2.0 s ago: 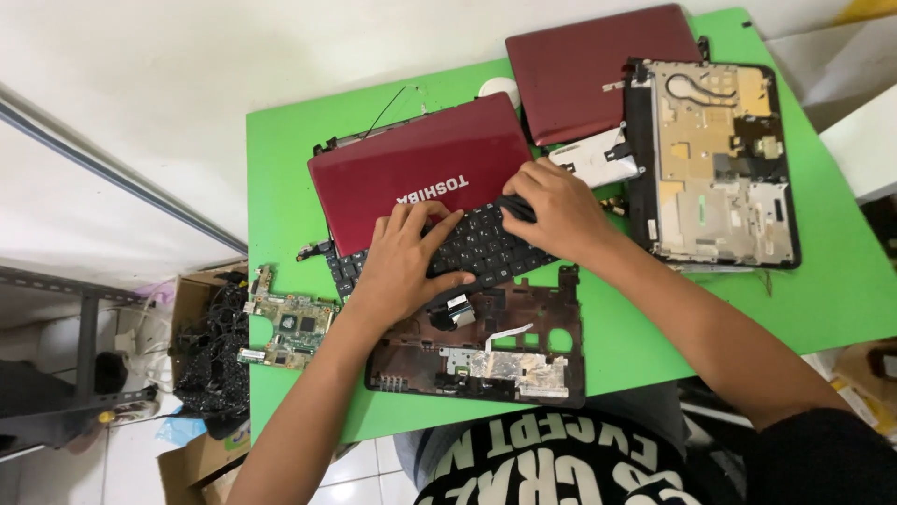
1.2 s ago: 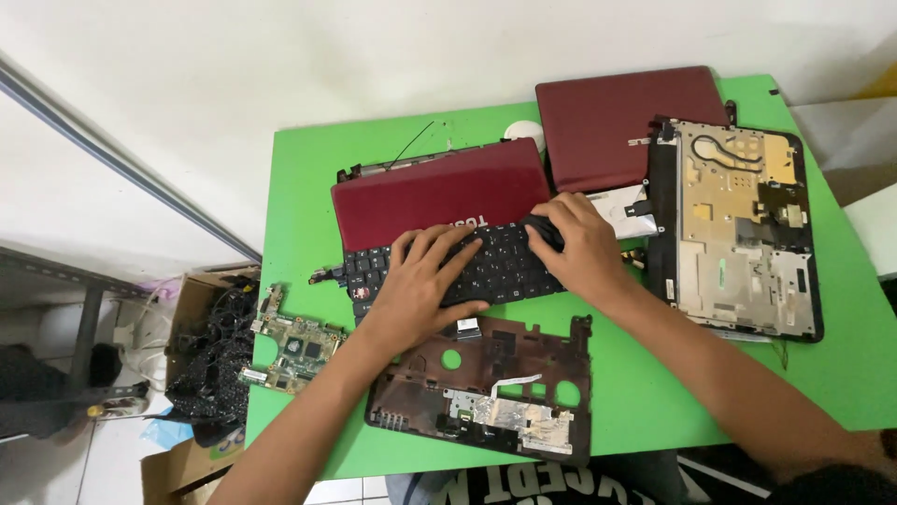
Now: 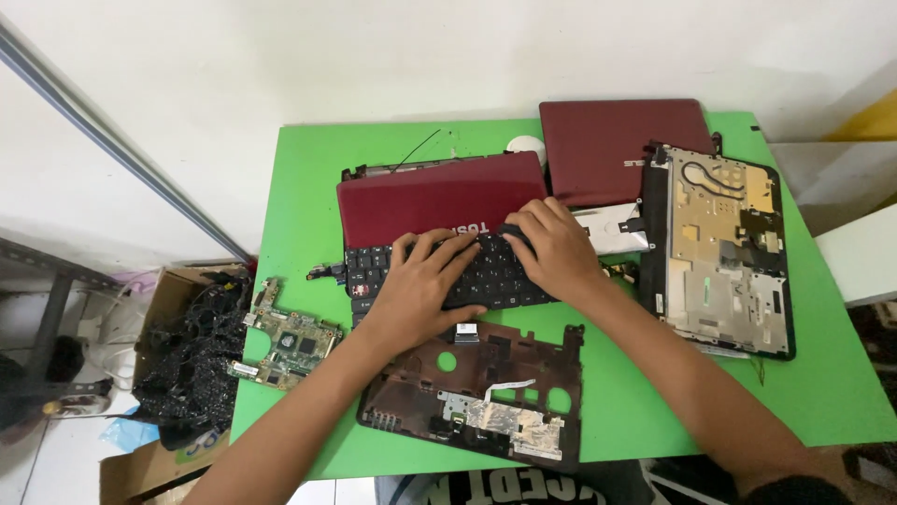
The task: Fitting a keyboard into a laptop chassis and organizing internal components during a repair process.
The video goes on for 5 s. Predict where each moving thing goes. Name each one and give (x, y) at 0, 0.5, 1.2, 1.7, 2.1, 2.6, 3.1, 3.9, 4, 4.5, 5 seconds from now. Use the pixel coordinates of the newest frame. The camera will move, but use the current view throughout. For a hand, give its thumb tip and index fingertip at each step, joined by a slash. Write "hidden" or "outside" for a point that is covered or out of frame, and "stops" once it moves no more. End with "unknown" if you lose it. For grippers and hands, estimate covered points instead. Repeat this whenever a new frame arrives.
small black cleaning cloth: (516, 237) (516, 247) (505, 238) (502, 241) (496, 241) (496, 242) (485, 247) (470, 249) (469, 247) (466, 249) (458, 242)
left hand: (478, 312)/(478, 247) (482, 314)/(476, 245) (481, 312)/(476, 245) (478, 314)/(471, 246) (479, 315)/(467, 238) (459, 324)/(458, 233) (456, 322)/(454, 227) (455, 321)/(453, 229) (458, 321)/(452, 228) (458, 317)/(446, 215) (455, 317)/(436, 208)
right hand: (508, 237)/(507, 224) (507, 245)/(501, 234) (493, 236)/(497, 227) (494, 240)/(494, 230) (490, 243)/(491, 231) (489, 242)/(490, 230) (477, 246)/(476, 234) (465, 249)/(461, 236) (463, 247)/(459, 233) (464, 250)/(461, 237) (457, 243)/(453, 228)

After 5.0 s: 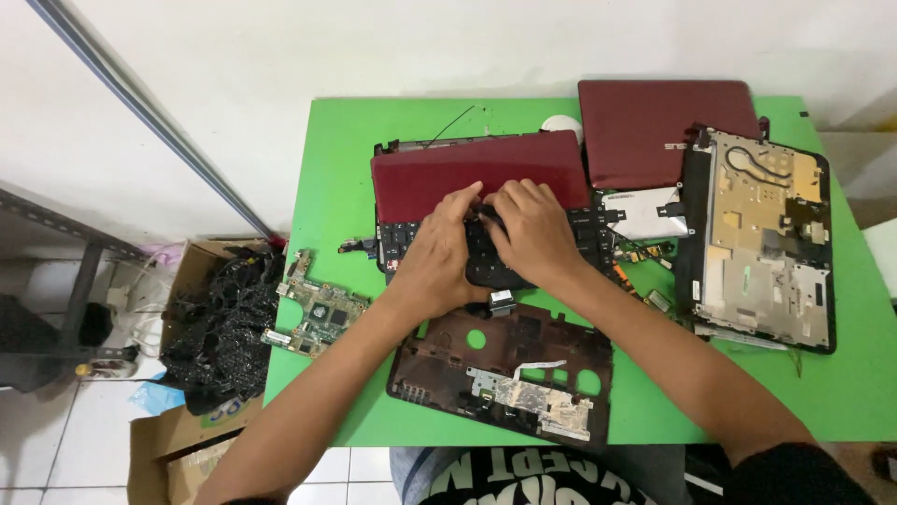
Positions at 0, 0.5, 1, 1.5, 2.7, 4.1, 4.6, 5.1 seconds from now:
black laptop keyboard: (491, 254) (494, 253) (506, 244) (520, 239) stops
small black cleaning cloth: (492, 219) (511, 234) (519, 223) (535, 215) (513, 201) (416, 211) (473, 216) (485, 209)
left hand: (488, 294)/(476, 182) (492, 296)/(480, 183) (480, 309)/(487, 196) (467, 288)/(463, 193) (468, 286)/(464, 192) (507, 301)/(500, 268) (498, 286)/(496, 271) (493, 289)/(496, 272)
right hand: (491, 221)/(488, 205) (505, 239)/(505, 226) (513, 228)/(520, 219) (528, 220)/(527, 209) (506, 200)/(503, 191) (405, 216)/(406, 205) (463, 220)/(464, 211) (474, 213)/(474, 202)

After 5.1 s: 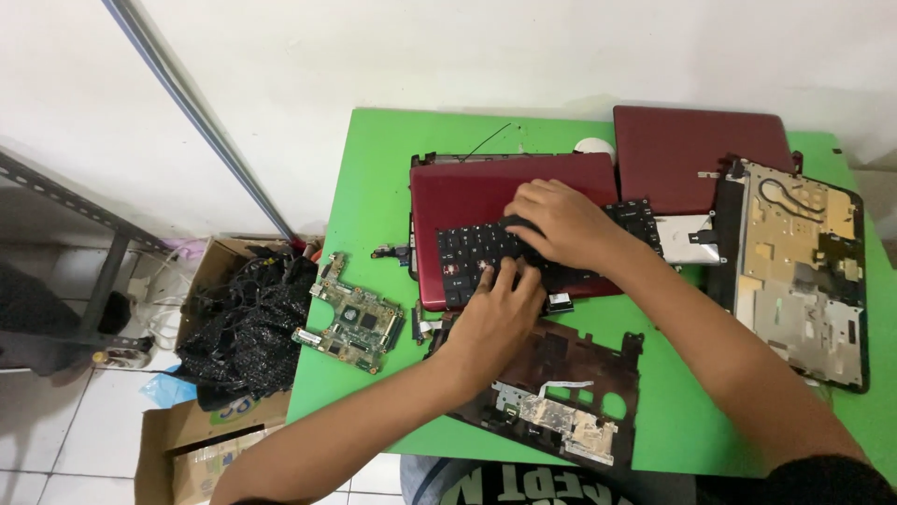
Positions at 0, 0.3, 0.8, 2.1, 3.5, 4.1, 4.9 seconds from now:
small black cleaning cloth: (520, 226) (516, 227) (457, 246) (554, 229) (556, 247) (472, 255) (460, 260)
left hand: (524, 304)/(527, 288) (529, 308)/(532, 285) (530, 325)/(536, 286) (465, 294)/(479, 227) (454, 285)/(467, 226) (460, 292)/(477, 228) (464, 294)/(473, 218)
right hand: (510, 229)/(510, 218) (505, 230)/(504, 221) (450, 253)/(448, 241) (548, 233)/(551, 227) (548, 253)/(556, 243) (466, 257)/(468, 246) (455, 264)/(460, 253)

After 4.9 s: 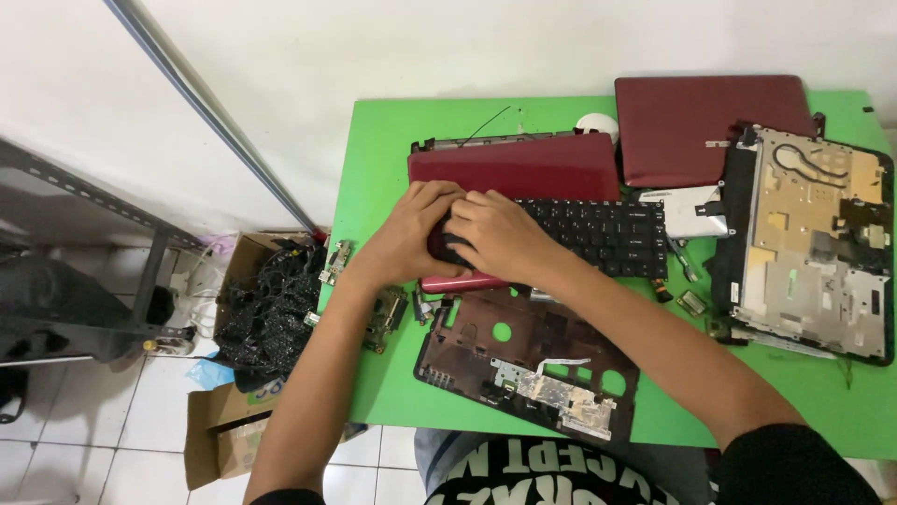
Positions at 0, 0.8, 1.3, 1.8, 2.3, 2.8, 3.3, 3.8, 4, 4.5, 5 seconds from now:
black laptop keyboard: (549, 238) (531, 229) (547, 222) stops
small black cleaning cloth: (457, 243) (544, 232) (504, 235) (494, 236) (506, 232) (457, 254) (479, 250) (474, 261) (472, 262) (456, 268) (494, 261)
left hand: (461, 275)/(467, 201) (451, 289)/(454, 191) (473, 279)/(473, 196) (470, 279)/(470, 199) (471, 279)/(469, 198) (456, 277)/(471, 205) (458, 279)/(470, 204) (450, 235)/(471, 201) stops
right hand: (452, 246)/(457, 236) (538, 239)/(540, 227) (496, 238)/(494, 228) (490, 239)/(490, 229) (500, 236)/(500, 226) (455, 259)/(455, 249) (478, 255)/(479, 246) (473, 267)/(476, 258) (469, 270)/(473, 260) (450, 275)/(453, 263) (487, 268)/(489, 260)

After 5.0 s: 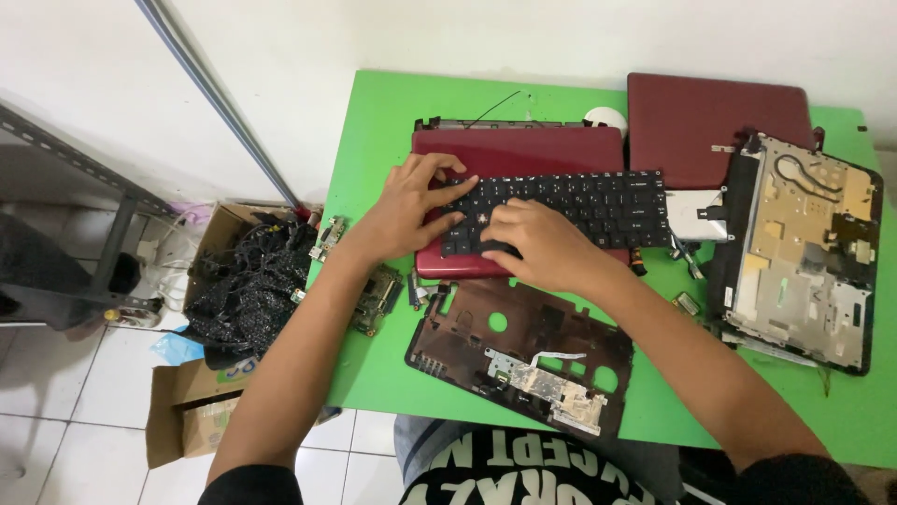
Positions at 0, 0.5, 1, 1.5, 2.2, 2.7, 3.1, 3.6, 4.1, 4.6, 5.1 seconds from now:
small black cleaning cloth: (496, 248) (502, 228) (504, 253) (511, 250) (511, 240) (513, 237) (505, 247) (511, 247) (534, 243) (533, 241) (575, 231)
left hand: (461, 217)/(478, 183) (463, 212)/(479, 179) (480, 217)/(481, 195) (495, 208)/(482, 189) (496, 200)/(488, 183) (497, 205)/(491, 186) (495, 206)/(495, 185) (493, 206)/(502, 190) (494, 221)/(500, 198) (499, 237)/(499, 201) (496, 236)/(504, 195)
right hand: (489, 254)/(491, 246) (496, 229)/(494, 220) (488, 250)/(492, 242) (494, 245)/(502, 239) (495, 237)/(499, 227) (499, 232)/(503, 224) (489, 241)/(493, 235) (495, 242)/(499, 235) (519, 237)/(525, 231) (519, 236)/(529, 228) (564, 233)/(573, 231)

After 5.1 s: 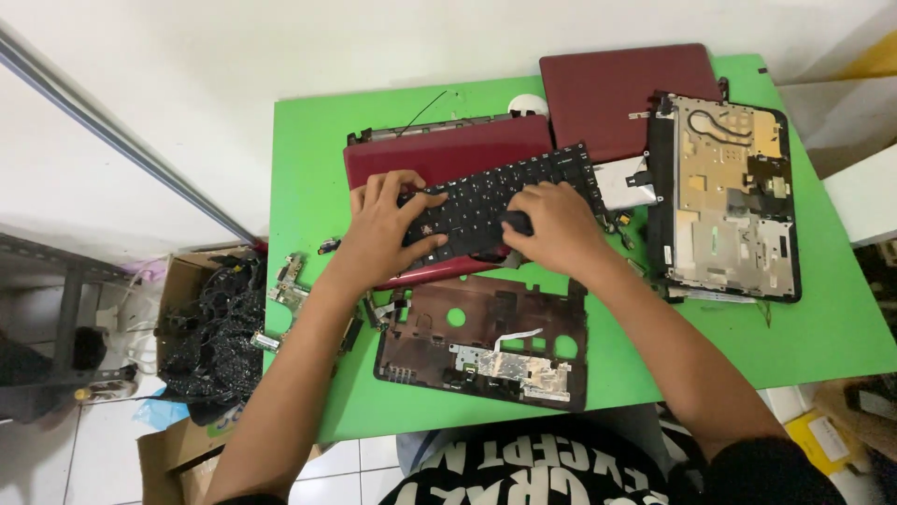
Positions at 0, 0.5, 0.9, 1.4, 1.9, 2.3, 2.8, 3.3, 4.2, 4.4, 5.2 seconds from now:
black laptop keyboard: (495, 206) (501, 208) (490, 208) (498, 209) (495, 210) (499, 210) (499, 209) (496, 210) (452, 203) (446, 204) (450, 211)
small black cleaning cloth: (516, 222) (459, 250) (548, 205) (527, 239) (523, 227) (536, 224) (533, 227) (552, 219) (555, 216) stops
left hand: (440, 242)/(439, 201) (439, 244)/(443, 202) (438, 244)/(439, 203) (440, 241)/(441, 203) (439, 244)/(442, 204) (443, 244)/(444, 202) (445, 243)/(446, 202) (446, 243)/(446, 202) (460, 239)/(473, 206) (476, 251)/(486, 213) (475, 248)/(489, 228)
right hand: (505, 225)/(514, 221) (449, 252)/(456, 238) (533, 220)/(540, 216) (518, 243)/(520, 233) (514, 229)/(518, 218) (531, 230)/(530, 218) (524, 231)/(525, 224) (545, 226)/(540, 217) (545, 224)/(539, 212) (545, 232)/(541, 219) (553, 227)/(551, 217)

